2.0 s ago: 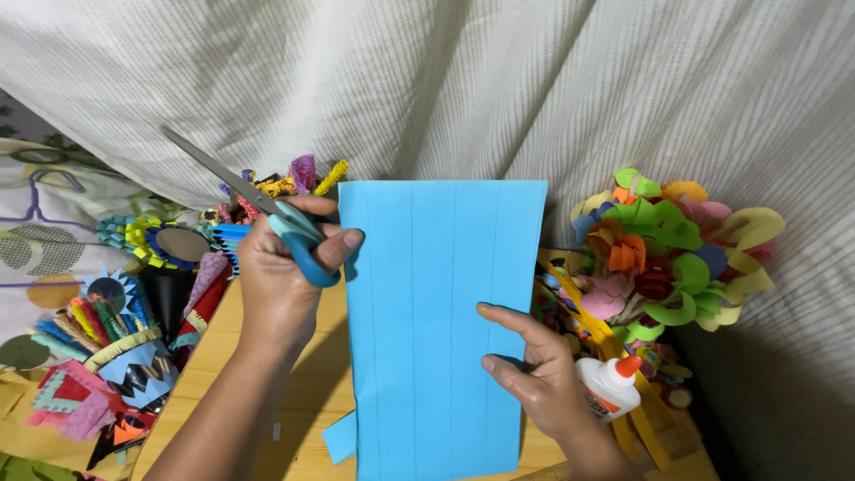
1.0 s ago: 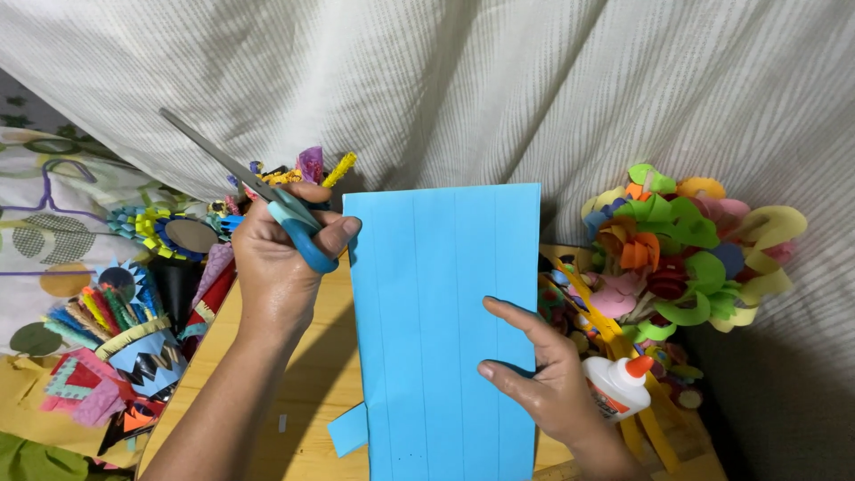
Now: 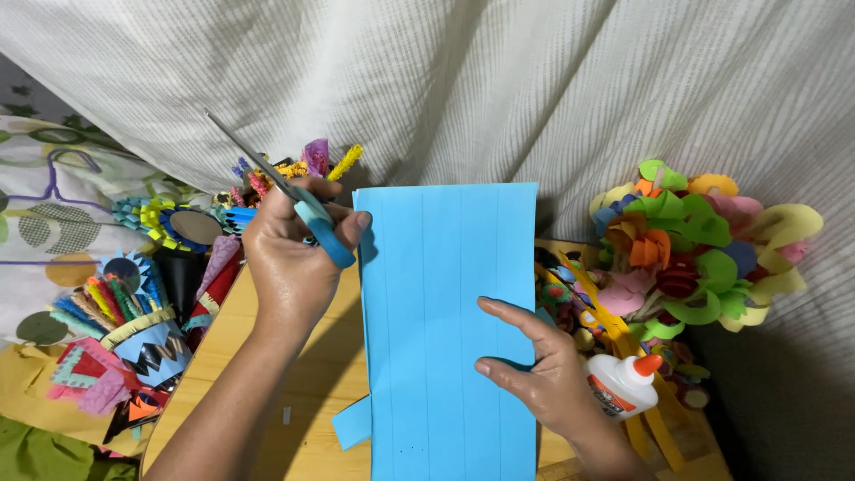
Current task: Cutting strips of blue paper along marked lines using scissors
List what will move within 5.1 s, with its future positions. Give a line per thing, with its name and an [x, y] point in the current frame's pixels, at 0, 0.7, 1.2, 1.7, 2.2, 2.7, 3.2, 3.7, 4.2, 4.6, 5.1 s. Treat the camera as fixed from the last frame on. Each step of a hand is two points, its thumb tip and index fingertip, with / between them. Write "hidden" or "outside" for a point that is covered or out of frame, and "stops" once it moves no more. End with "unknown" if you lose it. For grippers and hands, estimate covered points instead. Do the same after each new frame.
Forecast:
blue-handled scissors: [294, 195] [280, 190] [278, 191] [325, 203] [383, 275] [337, 361] [334, 397] [408, 429] [417, 414] stops
lined blue paper sheet: [449, 331] [447, 326] [447, 329] [458, 322] [490, 290] [523, 264] [579, 228] [613, 189] [609, 194] stops
left hand: [365, 218]/[335, 194] [357, 213]/[333, 194] [358, 214]/[333, 192] [393, 242]/[371, 216] [421, 322]/[393, 308] [387, 402]/[377, 369] [381, 435]/[364, 385] outside/[413, 414] [437, 473]/[428, 400] stops
right hand: [479, 363]/[483, 303] [479, 361]/[474, 325] [480, 364]/[471, 326] [485, 361]/[483, 314] [510, 337]/[520, 288] [535, 317]/[552, 269] [572, 299]/[609, 241] [596, 281]/[640, 220] [597, 286]/[637, 230] [597, 290]/[636, 234] [595, 293]/[634, 234]

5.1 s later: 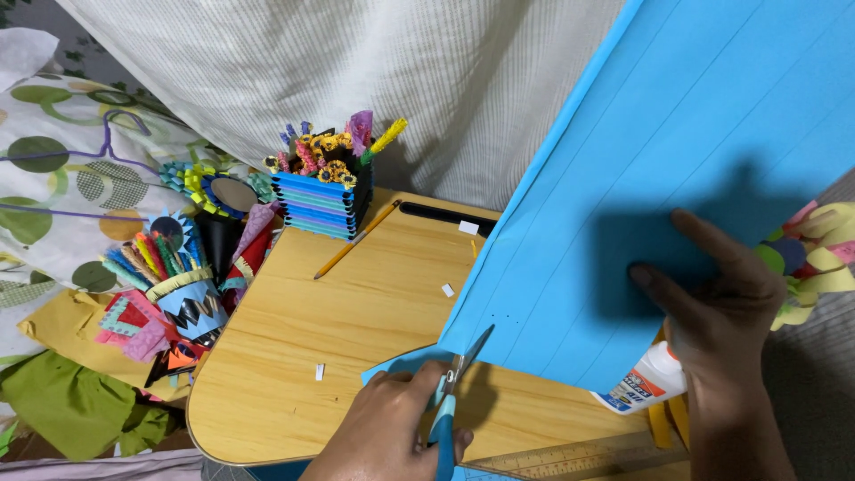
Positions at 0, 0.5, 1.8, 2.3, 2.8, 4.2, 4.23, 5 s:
lined blue paper sheet: [657, 180] [654, 180] [650, 182] [630, 185] [631, 183] [600, 208] stops
left hand: [466, 438]/[460, 372] [462, 433]/[458, 379] [465, 443]/[457, 376] [464, 421]/[455, 364] [457, 419]/[459, 367] [447, 406]/[454, 329] [449, 405]/[458, 342] [453, 405]/[460, 370]
right hand: [636, 275]/[683, 219] [634, 275]/[677, 219] [631, 290]/[677, 231] [613, 290]/[654, 237] [616, 282]/[658, 234] [592, 294]/[626, 250] [592, 294]/[626, 250] [594, 299]/[627, 258]

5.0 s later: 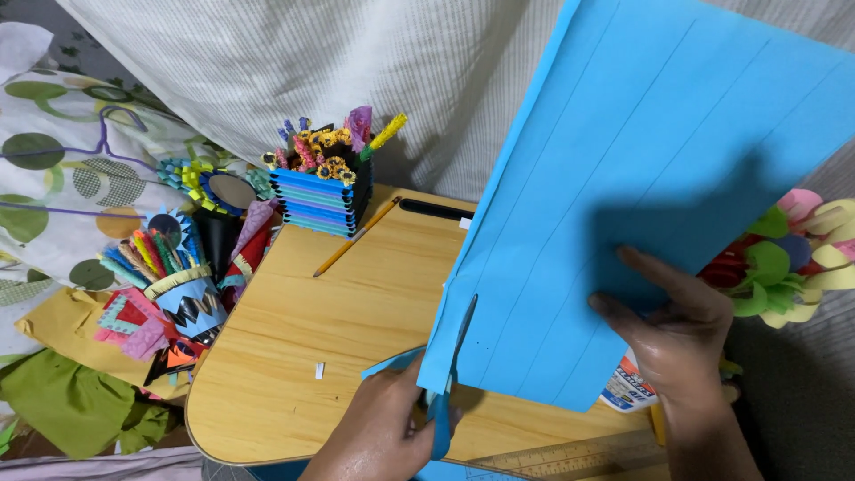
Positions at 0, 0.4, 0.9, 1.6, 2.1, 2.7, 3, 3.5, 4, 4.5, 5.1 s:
blue-handled scissors: [450, 371] [449, 372] [455, 364] [453, 356] [452, 355] [449, 359] [447, 363] [441, 355] [442, 352] [443, 354] [468, 343]
lined blue paper sheet: [605, 207] [602, 211] [586, 226] [579, 232] [575, 233] [575, 234] [572, 238] [549, 250] [550, 251] [541, 271] [567, 280]
left hand: [454, 405]/[461, 370] [450, 405]/[458, 378] [461, 405]/[457, 351] [457, 399]/[450, 363] [454, 399]/[447, 372] [453, 399]/[451, 362] [454, 400]/[449, 374] [448, 397]/[441, 383] [447, 397]/[442, 385] [453, 398]/[442, 383] [467, 393]/[467, 356]
right hand: [597, 297]/[630, 256] [595, 298]/[627, 256] [579, 303]/[601, 261] [573, 303]/[594, 262] [572, 304]/[594, 261] [571, 304]/[591, 262] [571, 305]/[591, 263] [555, 318]/[571, 275] [558, 317]/[574, 274] [552, 327]/[560, 282] [571, 338]/[582, 297]

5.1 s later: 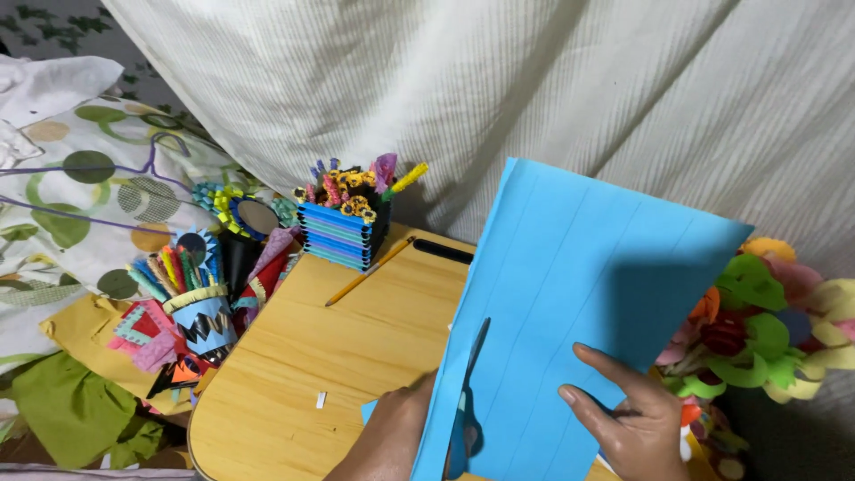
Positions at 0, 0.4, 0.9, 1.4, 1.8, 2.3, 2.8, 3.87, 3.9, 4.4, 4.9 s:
blue-handled scissors: [466, 387] [468, 386] [480, 343] [461, 312] [459, 316] [460, 317] [459, 319] [456, 321] [456, 321] [445, 306] [448, 308]
lined blue paper sheet: [568, 334] [573, 336] [597, 295] [560, 283] [555, 296] [558, 296] [558, 297] [546, 304] [546, 305] [525, 312] [527, 309]
left hand: [462, 439]/[464, 401] [462, 436]/[484, 377] [482, 385]/[473, 360] [464, 340]/[460, 295] [457, 353]/[461, 309] [457, 356]/[463, 311] [458, 363]/[463, 322] [458, 356]/[454, 321] [458, 356]/[453, 321] [453, 338]/[447, 319] [453, 342]/[441, 331]
right hand: [569, 393]/[582, 353] [570, 394]/[586, 354] [586, 363]/[606, 322] [547, 340]/[566, 305] [540, 350]/[558, 313] [544, 353]/[566, 318] [545, 353]/[563, 321] [537, 358]/[556, 325] [536, 359]/[555, 324] [526, 360]/[537, 325] [526, 363]/[540, 326]

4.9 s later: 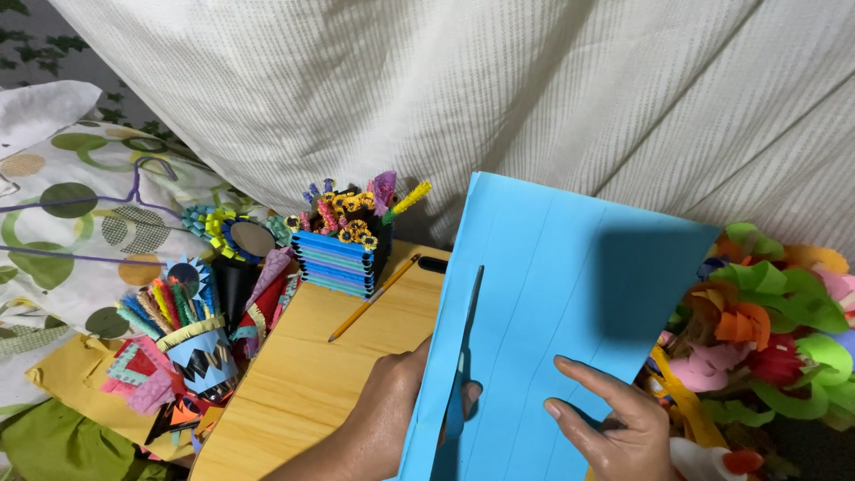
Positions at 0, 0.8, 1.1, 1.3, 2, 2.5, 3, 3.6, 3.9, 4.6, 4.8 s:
blue-handled scissors: [464, 347] [456, 341] [458, 335] [457, 334] [445, 326] [445, 323] [435, 316] [424, 308] [422, 304] [418, 296] [404, 295]
lined blue paper sheet: [550, 341] [536, 348] [536, 348] [537, 348] [524, 355] [523, 353] [513, 360] [507, 366] [507, 366] [498, 365] [491, 365]
left hand: [473, 387]/[458, 373] [470, 385]/[451, 373] [469, 385]/[455, 374] [469, 383]/[452, 377] [460, 373]/[439, 369] [460, 371]/[434, 376] [453, 362]/[431, 363] [445, 357]/[415, 362] [446, 350]/[415, 361] [439, 342]/[405, 359] [430, 323]/[416, 335]
right hand: [554, 402]/[566, 359] [547, 410]/[574, 346] [548, 410]/[579, 342] [548, 409]/[581, 340] [542, 418]/[567, 348] [543, 418]/[569, 343] [538, 423]/[555, 348] [532, 430]/[542, 354] [530, 428]/[539, 353] [520, 421]/[526, 343] [511, 420]/[517, 343]

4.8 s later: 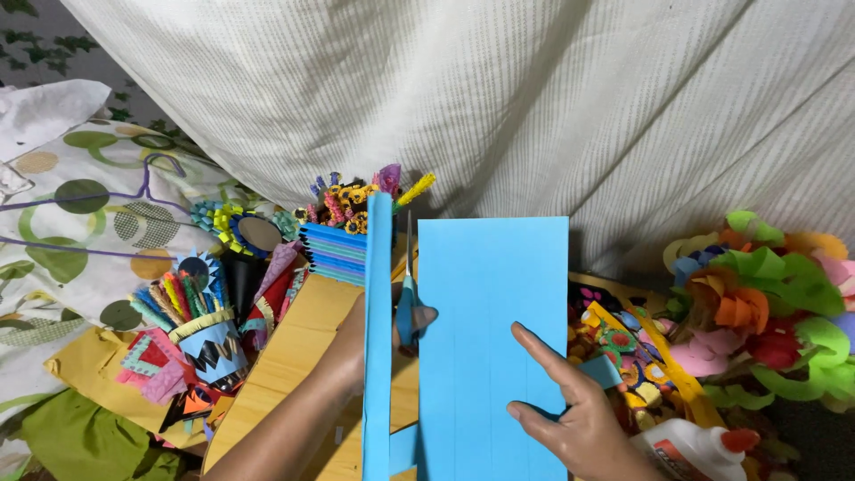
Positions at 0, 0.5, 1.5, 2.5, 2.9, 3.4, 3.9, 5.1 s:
blue-handled scissors: [407, 283] [357, 290] [230, 140] [444, 398] [451, 392] stops
lined blue paper sheet: [493, 351] [506, 354] [535, 339] [577, 179] [571, 173] [558, 170] [560, 175] [558, 180]
narrow folded blue paper strip: [378, 341] [350, 377] [256, 316] stops
left hand: [434, 310]/[419, 322] [365, 285]/[379, 294] [276, 184]/[253, 156] [439, 460]/[450, 384] [450, 452]/[459, 378] [471, 437]/[460, 363] [462, 440]/[454, 365] [464, 441]/[455, 369]
right hand: [513, 404]/[519, 330] [523, 388]/[536, 314] [547, 373]/[574, 301] [578, 244]/[627, 151] [575, 228]/[624, 137] [551, 235]/[598, 142] stops

